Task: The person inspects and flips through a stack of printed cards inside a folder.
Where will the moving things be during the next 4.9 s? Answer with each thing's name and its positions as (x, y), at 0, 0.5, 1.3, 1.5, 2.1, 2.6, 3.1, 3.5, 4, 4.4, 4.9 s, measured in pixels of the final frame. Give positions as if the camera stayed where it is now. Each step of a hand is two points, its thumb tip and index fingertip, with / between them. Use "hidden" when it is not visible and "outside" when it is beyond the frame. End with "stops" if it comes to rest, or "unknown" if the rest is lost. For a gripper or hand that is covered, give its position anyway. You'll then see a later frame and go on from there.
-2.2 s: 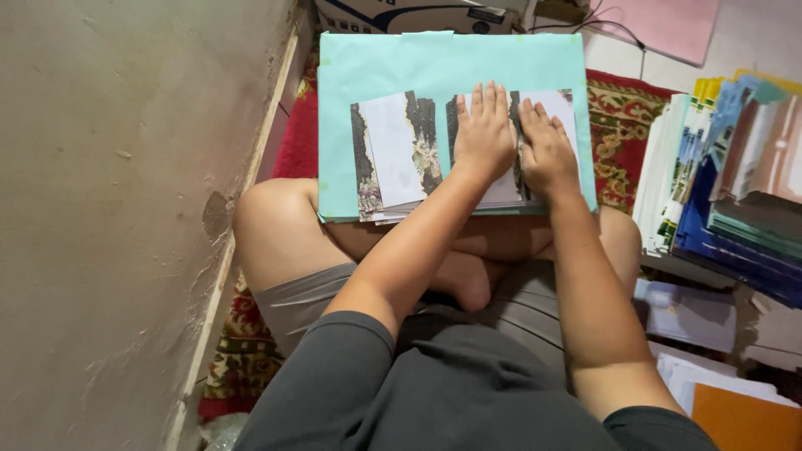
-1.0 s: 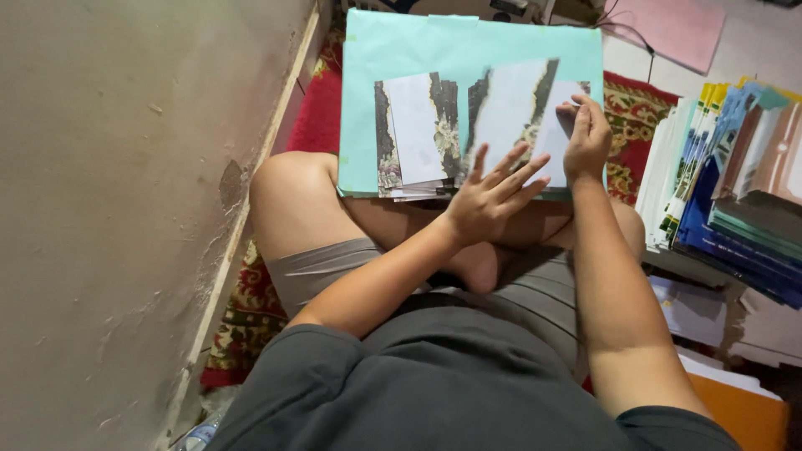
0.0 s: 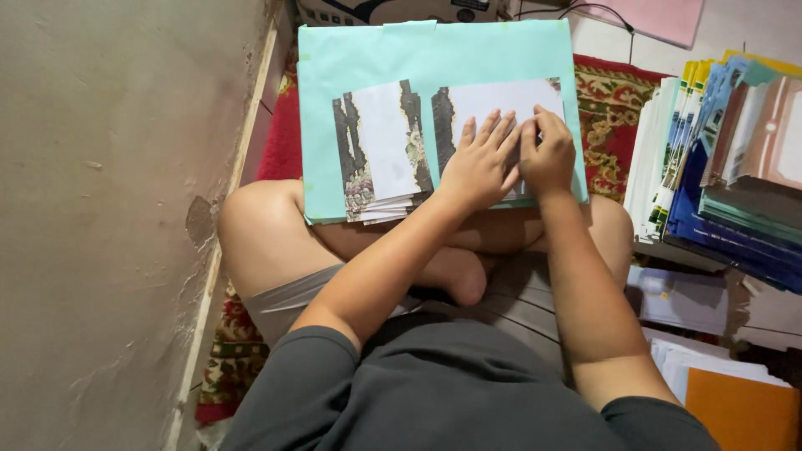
white card with dark floral border: (501, 132) (511, 137) (501, 129) (486, 135) (482, 135) stops
left hand: (518, 172)/(520, 128) (520, 169)/(515, 128) (500, 143)/(495, 113) (494, 136)/(471, 83) (508, 123)/(506, 84) (501, 121)/(492, 81) (503, 124)/(495, 83) (504, 121)/(497, 79) (500, 123)/(492, 80) (503, 127)/(499, 82) (510, 123)/(505, 84)
right hand: (530, 121)/(530, 130) (543, 167)/(570, 151) (519, 175)/(518, 140) (504, 179)/(507, 145) (520, 176)/(511, 134) (515, 157)/(514, 117) (506, 124)/(503, 82) (525, 189)/(512, 142) (542, 105)/(575, 77) (570, 154)/(571, 170) (522, 156)/(509, 119)

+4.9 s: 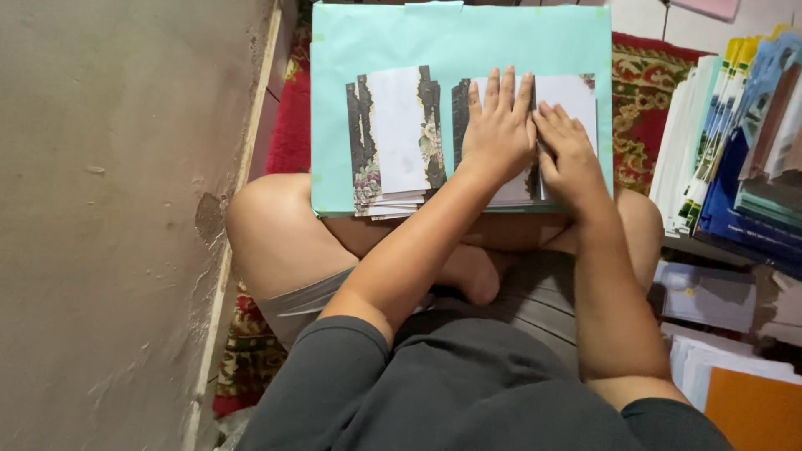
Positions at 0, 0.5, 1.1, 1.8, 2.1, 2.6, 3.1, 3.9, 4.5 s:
white card with dark floral border: (501, 138) (500, 140) (500, 139) (500, 137) (500, 134) (502, 132) (502, 134) (409, 137) (412, 139)
white card with dark floral border: (569, 105) (569, 105) (569, 105) (569, 105) (569, 105) (569, 105) (569, 105) (569, 105) (530, 131)
left hand: (533, 117)/(528, 74) (531, 117)/(519, 74) (529, 125)/(517, 79) (533, 157)/(539, 111) (538, 184)/(550, 154) (521, 216)/(542, 183) (509, 193)/(547, 168) (465, 196)/(466, 160) (546, 175)/(554, 131)
right hand: (544, 153)/(532, 113) (546, 170)/(530, 120) (543, 192)/(539, 143) (542, 179)/(545, 138) (556, 167)/(549, 145) (559, 140)/(553, 149) (564, 145)/(556, 152) (553, 151)/(554, 152) (552, 173)/(559, 150)

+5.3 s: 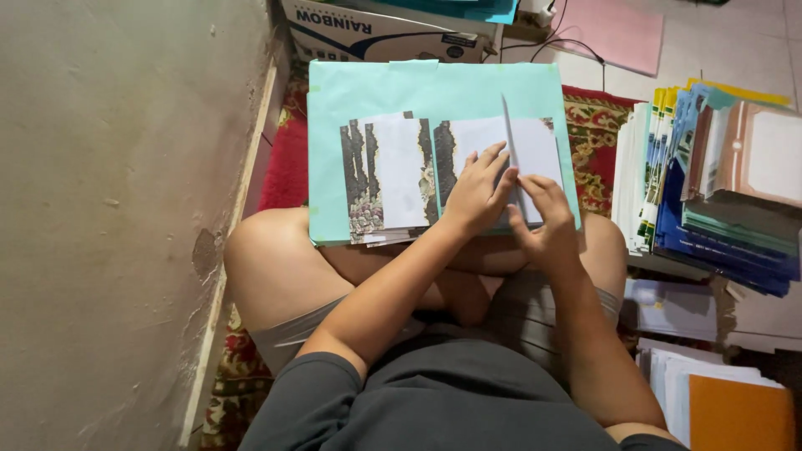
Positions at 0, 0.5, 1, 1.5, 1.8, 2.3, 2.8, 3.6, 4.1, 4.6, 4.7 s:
white card with dark floral border: (499, 165) (489, 167) (477, 170) (495, 180) (505, 181) (499, 178) (493, 179) stops
left hand: (518, 174)/(513, 153) (498, 171)/(497, 146) (509, 189)/(509, 158) (513, 183)/(509, 145) (507, 182)/(502, 145) (499, 178)/(494, 139) (499, 177)/(493, 137) (499, 174)/(492, 137) (503, 166)/(497, 132) (500, 153)/(494, 120) (499, 153)/(493, 119)
right hand: (509, 207)/(516, 179) (528, 193)/(523, 173) (511, 208)/(504, 183) unknown

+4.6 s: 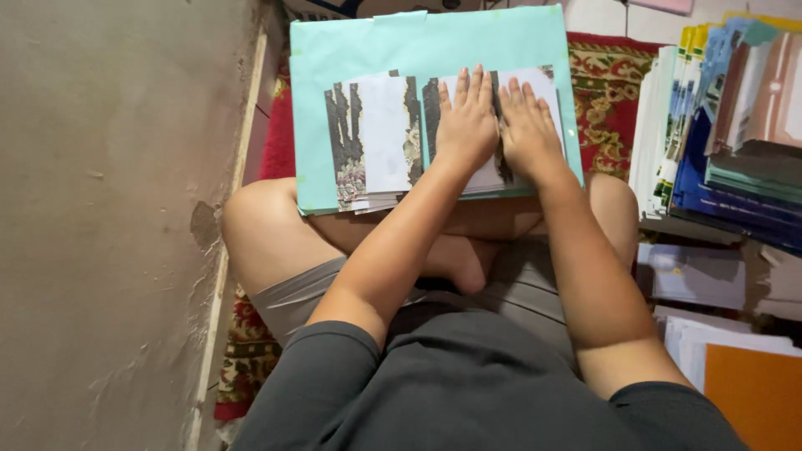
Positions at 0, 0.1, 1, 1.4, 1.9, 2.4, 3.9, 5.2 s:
left hand: (492, 109)/(486, 73) (492, 109)/(484, 72) (492, 118)/(486, 76) (491, 114)/(485, 75) (493, 114)/(483, 76) (495, 114)/(492, 77) (490, 119)/(476, 79) (504, 196)/(507, 151)
right hand: (502, 125)/(500, 89) (499, 113)/(497, 76) (509, 148)/(498, 108) (503, 133)/(499, 98) (508, 161)/(503, 127) (504, 125)/(498, 94) (508, 167)/(504, 130) (517, 100)/(506, 80)

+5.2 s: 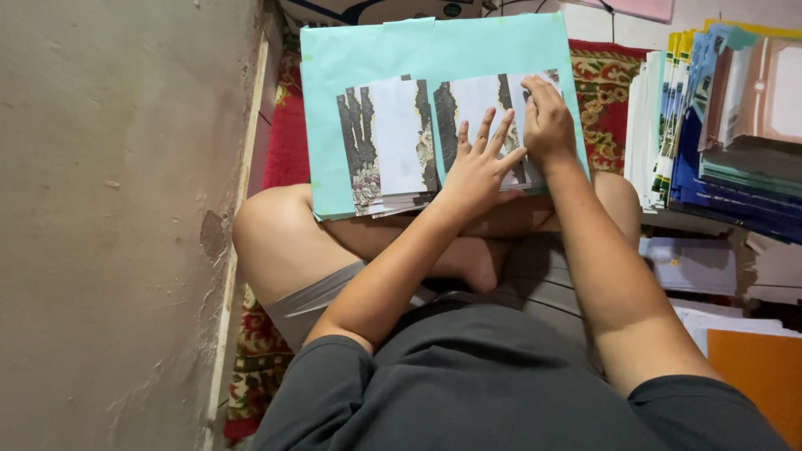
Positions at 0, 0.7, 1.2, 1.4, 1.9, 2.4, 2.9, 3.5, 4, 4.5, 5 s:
white card with dark floral border: (481, 132) (472, 103) (392, 137) stops
white card with dark floral border: (519, 106) (519, 106) (519, 106) (519, 106) (506, 128) (506, 126) (503, 123) (512, 123) (501, 120) (486, 124) (480, 130)
left hand: (523, 194)/(525, 149) (481, 160)/(525, 128) (501, 175)/(498, 132) (523, 136)/(528, 103) (518, 144)/(514, 104) (532, 115)/(516, 111) (530, 108)/(512, 98) (533, 116)/(514, 108) (528, 109)/(514, 108) (497, 107)/(482, 69) (511, 123)/(511, 85)
right hand: (534, 100)/(522, 80) (532, 93)/(523, 81) (531, 95)/(524, 84) (532, 98)/(525, 83) (542, 123)/(554, 100) (545, 152)/(549, 133) (532, 157)/(527, 134) (551, 161)/(575, 132) (529, 162)/(531, 134) (518, 163)/(513, 130) (523, 155)/(512, 119)

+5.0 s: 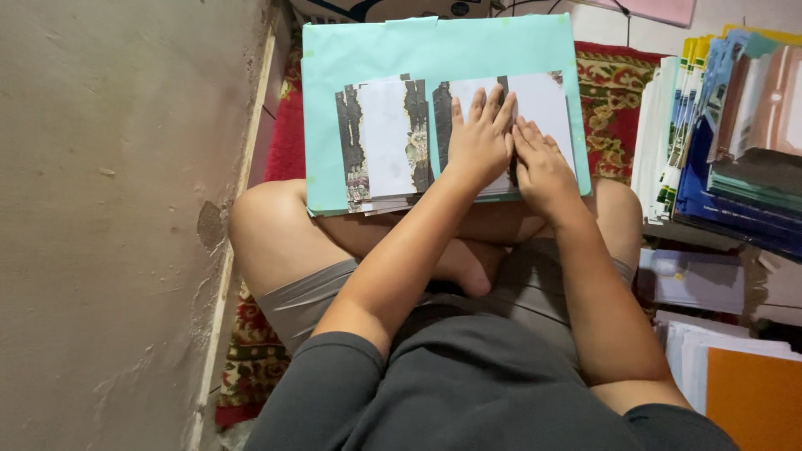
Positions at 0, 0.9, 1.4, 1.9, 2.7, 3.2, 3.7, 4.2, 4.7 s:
left hand: (511, 131)/(512, 92) (500, 112)/(489, 73) (499, 114)/(488, 79) (501, 114)/(488, 75) (502, 116)/(497, 75) (500, 110)/(498, 77) (501, 121)/(508, 79) (493, 112)/(491, 76) (517, 139)/(522, 116)
right hand: (521, 163)/(513, 127) (524, 177)/(510, 131) (509, 116)/(492, 82) (521, 165)/(511, 123) (522, 180)/(519, 137) (502, 112)/(507, 79) (522, 179)/(518, 137) (507, 104)/(498, 73) (528, 175)/(523, 138)

